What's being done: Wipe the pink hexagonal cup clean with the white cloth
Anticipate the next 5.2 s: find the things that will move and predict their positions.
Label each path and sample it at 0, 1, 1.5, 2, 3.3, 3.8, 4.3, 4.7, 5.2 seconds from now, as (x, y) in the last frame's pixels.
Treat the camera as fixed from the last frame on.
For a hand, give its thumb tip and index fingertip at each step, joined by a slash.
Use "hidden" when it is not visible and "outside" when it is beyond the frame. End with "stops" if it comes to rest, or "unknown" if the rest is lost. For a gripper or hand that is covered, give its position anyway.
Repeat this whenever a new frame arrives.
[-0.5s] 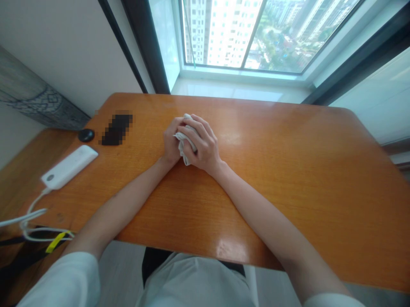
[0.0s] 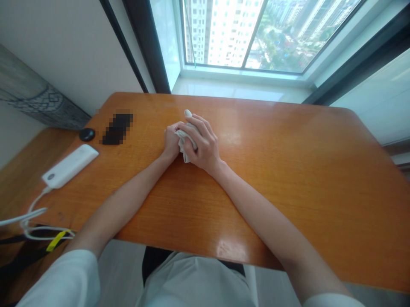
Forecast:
left hand: (190, 124)/(186, 134) (189, 126)/(184, 134) (190, 121)/(188, 123) (189, 122)/(186, 132) (190, 121)/(187, 125) (190, 127)/(185, 135) (189, 125)/(186, 128) (190, 126)/(185, 134) (188, 124)/(184, 131)

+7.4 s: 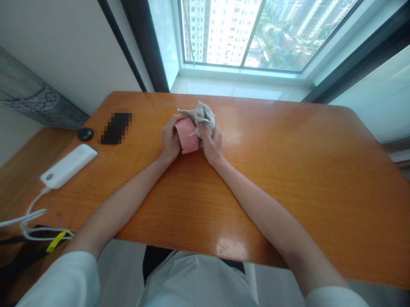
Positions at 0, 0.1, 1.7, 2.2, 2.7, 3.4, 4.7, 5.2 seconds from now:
pink hexagonal cup: (188, 136) (188, 136) (197, 140) hidden hidden hidden hidden hidden
white cloth: (203, 118) (206, 120) hidden (186, 134) (185, 130) stops
left hand: (189, 121)/(187, 122) (188, 122)/(187, 122) (193, 127)/(195, 125) (191, 125)/(192, 122) unknown
right hand: (199, 122)/(200, 112) (214, 115)/(205, 113) unknown

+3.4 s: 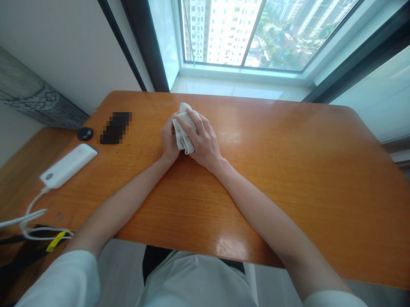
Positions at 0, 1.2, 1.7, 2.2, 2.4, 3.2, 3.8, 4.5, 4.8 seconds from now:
left hand: (183, 120)/(183, 120) (186, 117)/(184, 114) (184, 117)/(178, 128) (186, 118)/(181, 124) (185, 116)/(180, 118) (185, 117)/(181, 120) (187, 121)/(179, 130) stops
right hand: (186, 139)/(174, 116) (189, 134)/(180, 113) (188, 134)/(178, 116) (188, 135)/(178, 114) (188, 135)/(179, 115) (187, 136)/(177, 118) (187, 136)/(176, 117) (190, 133)/(180, 118) (191, 134)/(182, 119)

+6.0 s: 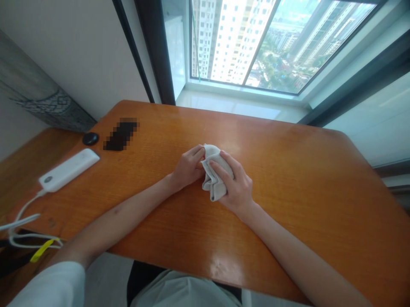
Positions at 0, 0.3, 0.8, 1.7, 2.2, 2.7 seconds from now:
left hand: (211, 161)/(207, 162) (211, 156)/(206, 159) (212, 155)/(206, 161) (212, 155)/(205, 156) (206, 152)/(197, 163) (207, 153)/(203, 158)
right hand: (215, 177)/(210, 164) (212, 175)/(207, 159) (210, 176)/(206, 161) stops

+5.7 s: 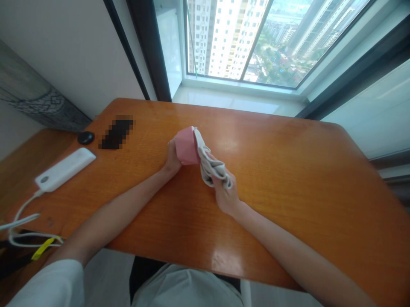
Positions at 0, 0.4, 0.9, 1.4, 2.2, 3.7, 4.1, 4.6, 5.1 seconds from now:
pink hexagonal cup: (186, 147) (202, 144) stops
white cloth: (211, 164) (238, 149) (247, 159) (243, 179) (188, 213) (165, 205) (184, 197) (198, 199) (198, 199)
left hand: (195, 139)/(189, 145) (191, 143)/(192, 133) (194, 137)/(193, 135) (215, 174)/(209, 178) (177, 219)/(180, 195) (137, 216)/(126, 206) (167, 210)/(166, 198) (171, 146)/(174, 138) (179, 138)/(179, 129)
right hand: (213, 173)/(206, 154) (250, 154)/(240, 143) (251, 156)/(249, 155) (253, 190)/(241, 169) (217, 226)/(215, 200) (200, 237)/(186, 218) (192, 219)/(188, 194) (241, 164)/(241, 151) (237, 145)/(242, 135)

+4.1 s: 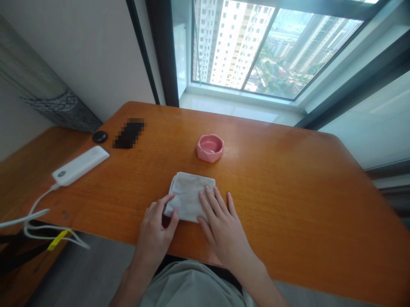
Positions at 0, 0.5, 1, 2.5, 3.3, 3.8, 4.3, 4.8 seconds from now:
pink hexagonal cup: (210, 148) (210, 148) (210, 148) (210, 148) (210, 148) (210, 148) (217, 146) (278, 140)
white cloth: (191, 197) (205, 199) stops
left hand: (176, 207)/(175, 196) (181, 147)/(183, 141) (187, 141)/(186, 133) stops
right hand: (199, 217)/(197, 193) (246, 167)/(246, 155) (242, 150)/(246, 141) (241, 150)/(244, 142) (241, 150)/(245, 142) (242, 150)/(245, 141) (219, 156)/(217, 153) (275, 145)/(278, 140)

